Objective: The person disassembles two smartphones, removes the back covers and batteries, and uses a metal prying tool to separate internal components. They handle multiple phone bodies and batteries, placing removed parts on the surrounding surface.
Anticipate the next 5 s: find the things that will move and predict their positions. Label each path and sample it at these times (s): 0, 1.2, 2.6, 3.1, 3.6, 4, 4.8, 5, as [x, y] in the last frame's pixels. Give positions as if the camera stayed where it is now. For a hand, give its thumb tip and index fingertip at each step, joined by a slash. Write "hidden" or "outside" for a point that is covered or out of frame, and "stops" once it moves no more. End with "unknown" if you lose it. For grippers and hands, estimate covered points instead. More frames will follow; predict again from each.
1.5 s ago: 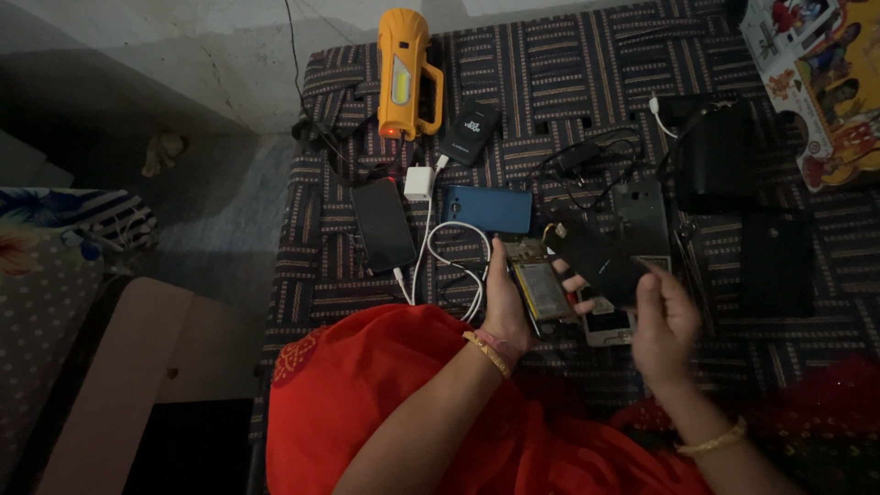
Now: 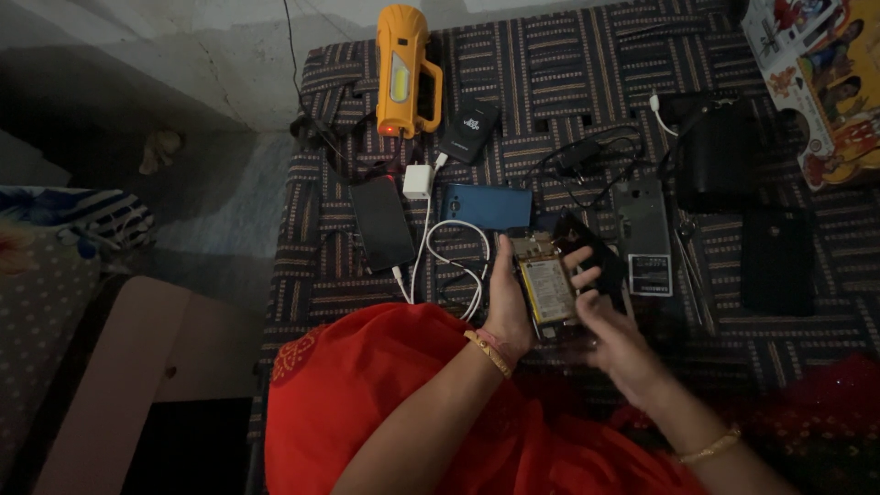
opened smartphone with yellow-edged battery: [546, 286] [651, 309] [604, 273] [631, 252] [630, 248] [610, 261] [574, 282] [574, 286]
flat black phone panel: [594, 253] [609, 239] [555, 256] [547, 254] [536, 262] [554, 259] hidden hidden
long metal tweezers: [693, 282] [693, 282] [693, 282] hidden hidden hidden [688, 261] [698, 264]
left hand: [496, 237]/[563, 240] [525, 248]/[554, 283] [568, 277]/[576, 271] [555, 267]/[563, 261] [527, 261]/[498, 246] [549, 249]/[561, 242] [537, 247]/[557, 261] [527, 247]/[554, 255]
right hand: [587, 299]/[563, 307] [680, 256]/[645, 258] [618, 288]/[603, 278] [642, 275]/[636, 264] [642, 272]/[633, 255] [633, 277]/[624, 258] [676, 275]/[701, 251] [698, 280]/[706, 256]

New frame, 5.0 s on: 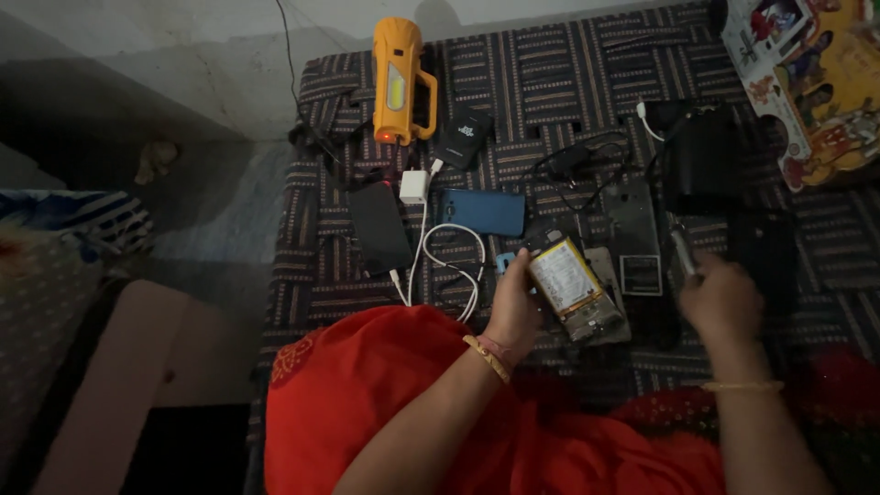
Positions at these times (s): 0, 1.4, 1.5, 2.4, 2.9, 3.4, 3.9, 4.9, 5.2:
opened smartphone with yellow-edged battery: [569, 286] [589, 292] [590, 292] [595, 301] [587, 301] [589, 310] [566, 286] [588, 306] [587, 304]
long metal tweezers: [686, 261] [690, 290] [700, 293] [697, 284] [692, 283] [700, 263] [600, 333] [712, 270] [712, 268]
left hand: [523, 249]/[550, 256] [559, 260]/[575, 280] [564, 261]/[574, 282] [579, 270]/[581, 286] [571, 268]/[561, 294] [573, 275]/[565, 298] [542, 247]/[545, 275] [571, 264]/[563, 293] [569, 265]/[565, 292]
right hand: [689, 280]/[697, 256] [677, 292]/[686, 286] [681, 292]/[690, 288] [692, 286]/[706, 281] [674, 282]/[675, 277] [693, 256]/[690, 256] [607, 309]/[596, 309] [697, 271]/[690, 266] [697, 267]/[690, 265]

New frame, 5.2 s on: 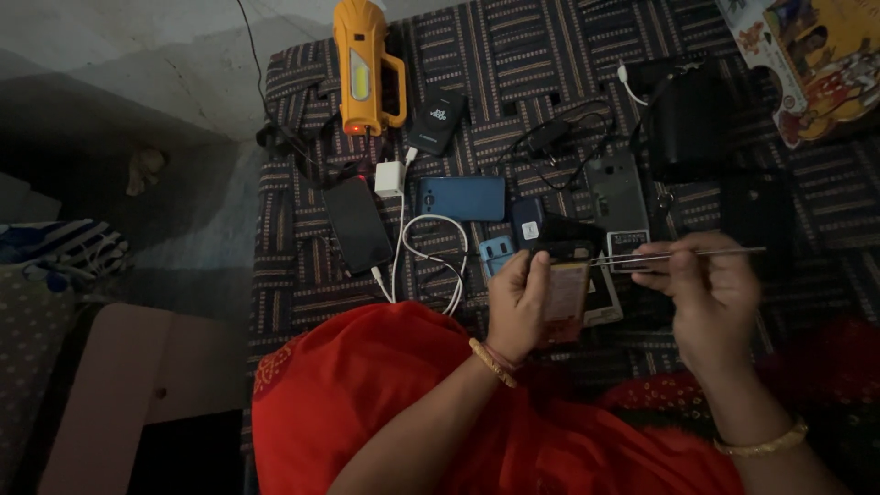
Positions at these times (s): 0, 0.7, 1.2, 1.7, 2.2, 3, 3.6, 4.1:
opened smartphone with yellow-edged battery: [565, 293] [567, 291] [562, 286] [550, 276] [589, 326] [584, 336] [586, 336] [595, 336]
long metal tweezers: [679, 256] [676, 284] [653, 269] [664, 302] [677, 344] [680, 336] [669, 355] [698, 299]
left hand: [543, 254]/[543, 281] [544, 256]/[543, 284] [530, 245]/[545, 273] [498, 242]/[540, 233] [548, 272]/[581, 297] [547, 278]/[576, 309] [551, 278]/[579, 306] [558, 278]/[588, 309]
right hand: [676, 247]/[669, 245] [658, 272]/[653, 265] [670, 245]/[657, 248] [673, 250]/[666, 247] [647, 309]/[647, 319] [651, 323]/[655, 303] [638, 322]/[634, 322] [665, 283]/[668, 274]

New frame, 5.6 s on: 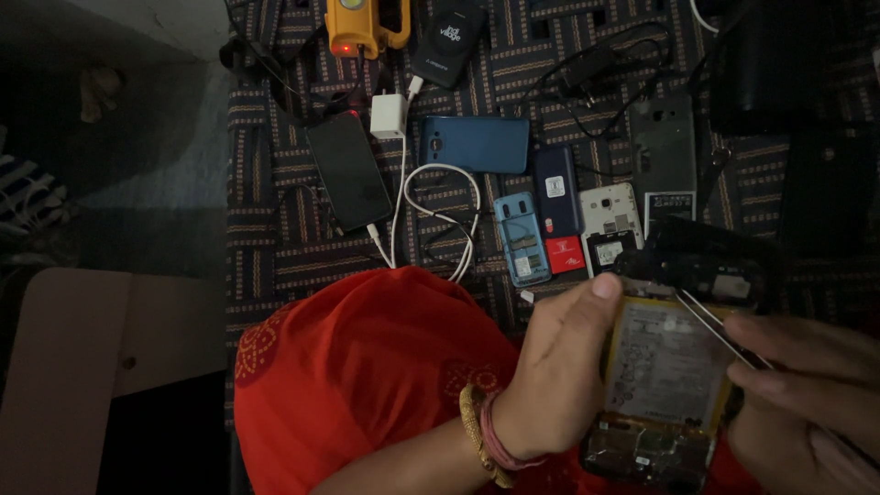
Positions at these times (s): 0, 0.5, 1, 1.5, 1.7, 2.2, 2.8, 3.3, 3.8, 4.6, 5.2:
opened smartphone with yellow-edged battery: [670, 368] [668, 370] [667, 366] [665, 366] [661, 365] [656, 359] [652, 358] [651, 357] [649, 356] [641, 354] [641, 353]
long metal tweezers: [763, 368] [768, 373] [760, 370] [754, 376] [751, 376] [749, 379] [742, 376] [743, 382] [744, 378] [725, 376] [736, 347]
left hand: [600, 276]/[644, 340] [599, 290]/[653, 342] [595, 285]/[648, 334] [604, 278]/[651, 336] [596, 284]/[647, 328] [592, 277]/[644, 325] [599, 273]/[642, 338] [594, 280]/[650, 323] [592, 278]/[646, 325] [594, 277]/[630, 325] [594, 275]/[631, 326]
right hand: [776, 427]/[746, 376] [787, 435]/[743, 388] [770, 424]/[737, 372] [718, 385]/[723, 372] [715, 404]/[713, 373] [713, 383]/[724, 350] [698, 366]/[711, 346] [701, 375]/[702, 348] [701, 387]/[702, 347] [680, 366]/[668, 337] [674, 308]/[677, 304]

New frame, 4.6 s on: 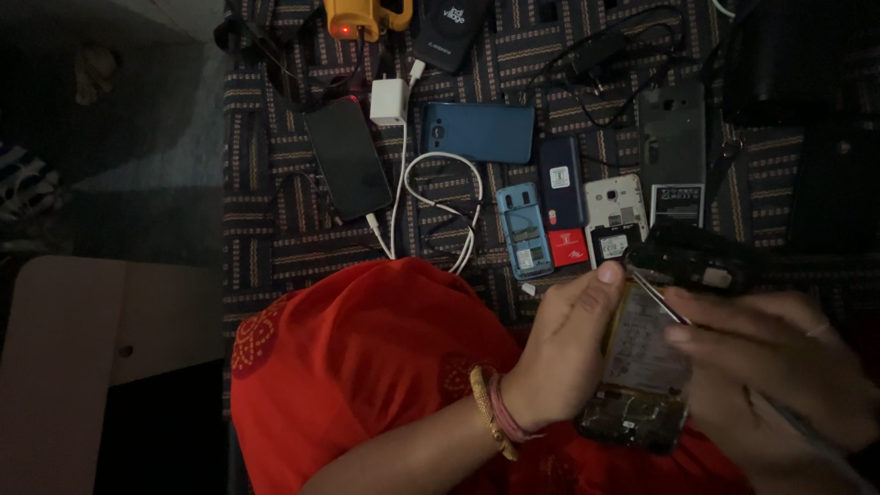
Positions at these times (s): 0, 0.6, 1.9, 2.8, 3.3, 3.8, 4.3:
opened smartphone with yellow-edged battery: [649, 348] [649, 346] [591, 239] [604, 270] [615, 275] [609, 277] [610, 286]
long metal tweezers: [736, 371] [750, 343] [712, 319] [723, 362] [715, 377] [697, 406] [679, 427]
left hand: [603, 268]/[638, 318] [602, 266]/[639, 318] [534, 205]/[596, 225] [532, 249]/[621, 232] [535, 253]/[620, 250] [559, 270]/[643, 263] [537, 267]/[622, 252]
right hand: [688, 360]/[678, 331] [686, 301]/[689, 298] [696, 318]/[659, 313] [760, 374]/[726, 364] [724, 393]/[698, 360] [684, 425]/[685, 374] [643, 414]/[661, 390]

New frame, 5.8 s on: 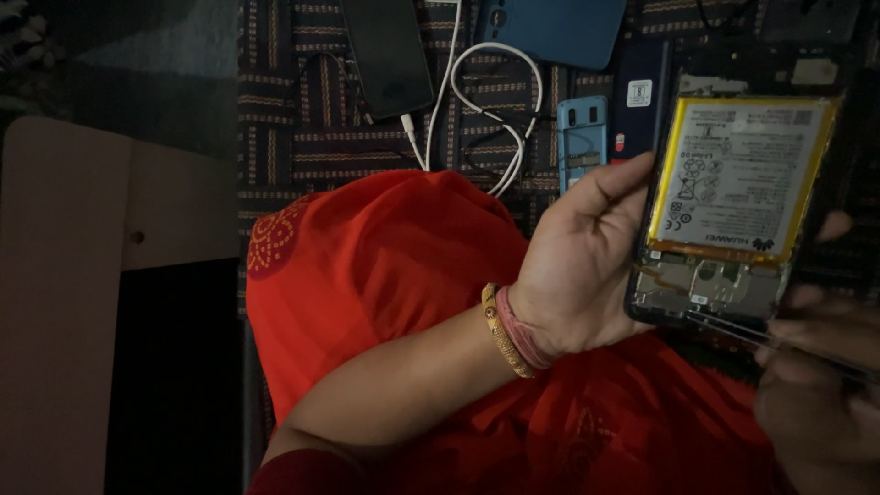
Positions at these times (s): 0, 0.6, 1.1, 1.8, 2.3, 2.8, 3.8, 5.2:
opened smartphone with yellow-edged battery: [736, 193] [723, 192] [720, 189] [719, 187] [717, 192] [719, 188] [710, 290] [696, 115]
long metal tweezers: [797, 349] [787, 363] [786, 375] [786, 379] [780, 384] [783, 387] [833, 275] hidden
left hand: [636, 189]/[732, 184] [646, 150]/[765, 146] [644, 148]/[768, 141] [643, 147]/[764, 147] [630, 161]/[738, 160] [629, 164]/[733, 167] [676, 181]/[696, 187] [638, 19]/[778, 58]
right hand: [805, 333]/[785, 327] [770, 337]/[767, 334] [761, 360]/[780, 347] [735, 365]/[754, 341] [735, 365]/[766, 354] [719, 377]/[767, 346] [790, 279]/[758, 229] outside/[859, 108]

